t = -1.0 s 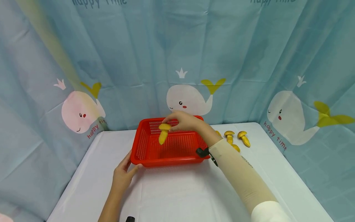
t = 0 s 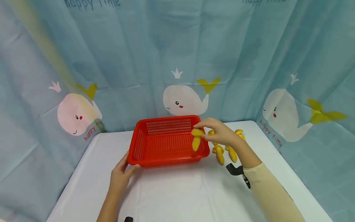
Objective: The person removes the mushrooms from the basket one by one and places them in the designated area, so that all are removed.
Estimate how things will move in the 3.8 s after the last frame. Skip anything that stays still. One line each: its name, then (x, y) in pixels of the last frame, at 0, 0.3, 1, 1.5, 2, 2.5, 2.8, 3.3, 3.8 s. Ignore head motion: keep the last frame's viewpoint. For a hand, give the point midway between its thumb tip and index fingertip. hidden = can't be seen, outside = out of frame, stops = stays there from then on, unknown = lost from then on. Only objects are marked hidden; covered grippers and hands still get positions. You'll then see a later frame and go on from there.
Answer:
yellow toy mushroom: (197, 139) (208, 139) (230, 141) (243, 144) (247, 149) (248, 152) stops
right hand: (195, 132) (207, 133) (231, 136) (241, 139) (246, 144) stops

